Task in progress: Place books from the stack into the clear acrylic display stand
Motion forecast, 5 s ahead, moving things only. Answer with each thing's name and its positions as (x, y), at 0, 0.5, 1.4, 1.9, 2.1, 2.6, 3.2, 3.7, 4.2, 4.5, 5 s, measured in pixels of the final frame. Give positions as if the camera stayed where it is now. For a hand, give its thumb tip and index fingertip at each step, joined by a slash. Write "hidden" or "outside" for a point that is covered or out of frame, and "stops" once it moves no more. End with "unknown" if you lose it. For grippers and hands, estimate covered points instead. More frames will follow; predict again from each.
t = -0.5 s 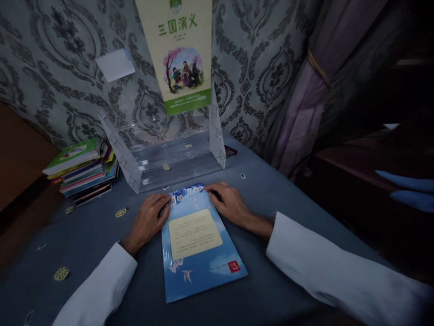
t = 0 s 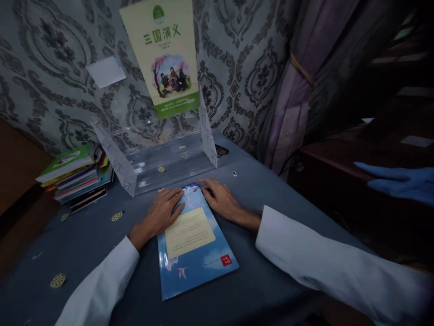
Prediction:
left hand: (184, 204)/(186, 192) (195, 197)/(199, 185) (195, 199)/(202, 191) (200, 208)/(208, 198) (202, 211)/(212, 203) (214, 231)/(220, 221) (227, 280)/(239, 260) (220, 286)/(241, 268) (215, 301)/(231, 274) (199, 315)/(214, 285) outside/(172, 303)
right hand: (205, 190)/(196, 182) (205, 190)/(196, 180) (206, 192)/(193, 181) (206, 191)/(194, 184) (207, 191)/(193, 185) (207, 190)/(194, 185) (205, 190)/(194, 185) (201, 195)/(193, 186) (200, 197)/(193, 188) stops

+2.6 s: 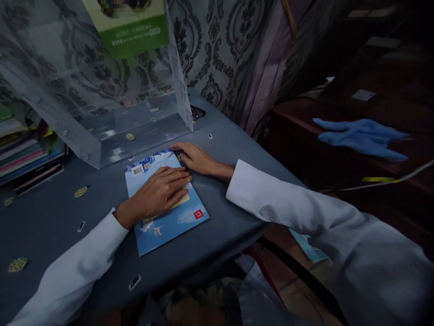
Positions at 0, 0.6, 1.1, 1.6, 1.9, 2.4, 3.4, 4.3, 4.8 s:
left hand: (188, 190)/(195, 181) (199, 228)/(210, 210) (193, 233)/(212, 217) (189, 245)/(203, 222) (174, 259)/(188, 234) (132, 286)/(148, 256) (134, 263)/(143, 236) (126, 178)/(134, 173) (131, 178)/(134, 169)
right hand: (181, 153)/(167, 150) (180, 154)/(168, 150) (175, 159)/(167, 151) (175, 161)/(167, 153) (174, 162)/(167, 155) (175, 163)/(168, 156) (174, 163)/(165, 159) stops

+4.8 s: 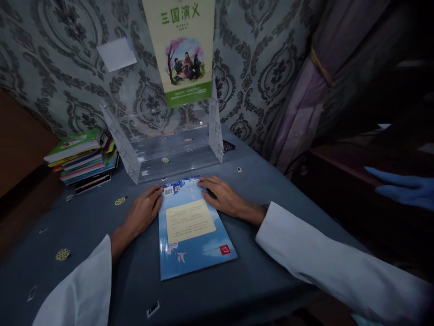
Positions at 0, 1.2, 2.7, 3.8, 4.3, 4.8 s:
blue illustrated fairy-tale book: (193, 224) (193, 224) (193, 224) (184, 272) (155, 316) (160, 211)
left hand: (162, 197)/(165, 189) (197, 187)/(203, 178) (214, 248)/(223, 228) outside/(225, 316) outside (153, 152)/(159, 156)
right hand: (202, 192)/(194, 185) (203, 191)/(195, 187) (228, 251)/(212, 240) outside (235, 325)/(209, 297) (196, 210)/(195, 212)

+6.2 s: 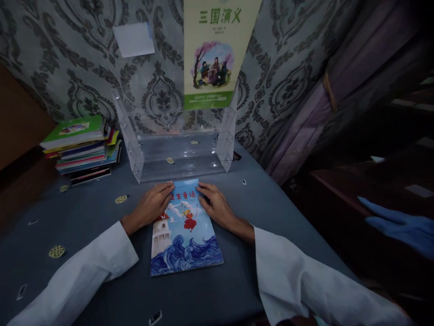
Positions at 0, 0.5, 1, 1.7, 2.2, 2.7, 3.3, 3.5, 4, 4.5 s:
left hand: (171, 196)/(176, 187) (188, 192)/(197, 185) (193, 188)/(200, 183) (192, 193)/(201, 188) (193, 201)/(203, 196) (194, 217)/(207, 211) (202, 252)/(212, 236) (205, 287)/(214, 244) (206, 256)/(211, 225) (200, 195)/(203, 186)
right hand: (198, 197)/(192, 189) (201, 197)/(193, 188) (203, 197)/(193, 191) (203, 196)/(193, 192) (204, 204)/(194, 199) (209, 222)/(198, 217) (212, 261)/(202, 245) (210, 285)/(202, 249) (209, 251)/(201, 233) (210, 251)/(201, 233)

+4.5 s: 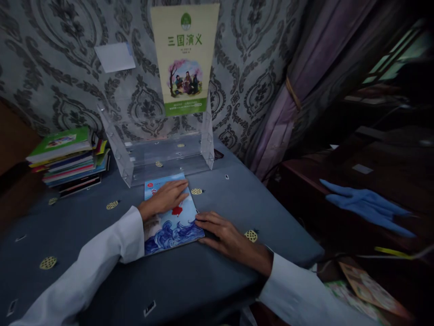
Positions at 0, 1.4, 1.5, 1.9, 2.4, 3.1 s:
left hand: (188, 193)/(190, 185) (198, 257)/(203, 236) (196, 260)/(202, 237) (174, 271)/(185, 246) (149, 281)/(156, 251) (151, 280)/(160, 250)
right hand: (198, 241)/(189, 225) (199, 239)/(191, 223) (199, 240)/(191, 225) (198, 241)/(190, 225) (178, 264)/(166, 246) (179, 272)/(170, 235)

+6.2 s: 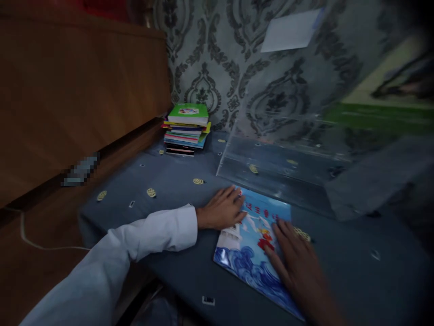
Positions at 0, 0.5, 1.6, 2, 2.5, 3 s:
left hand: (246, 213)/(244, 197) (246, 213)/(245, 198) (245, 212)/(245, 197) (245, 211)/(243, 195) (256, 215)/(262, 204) (282, 215)/(296, 212)

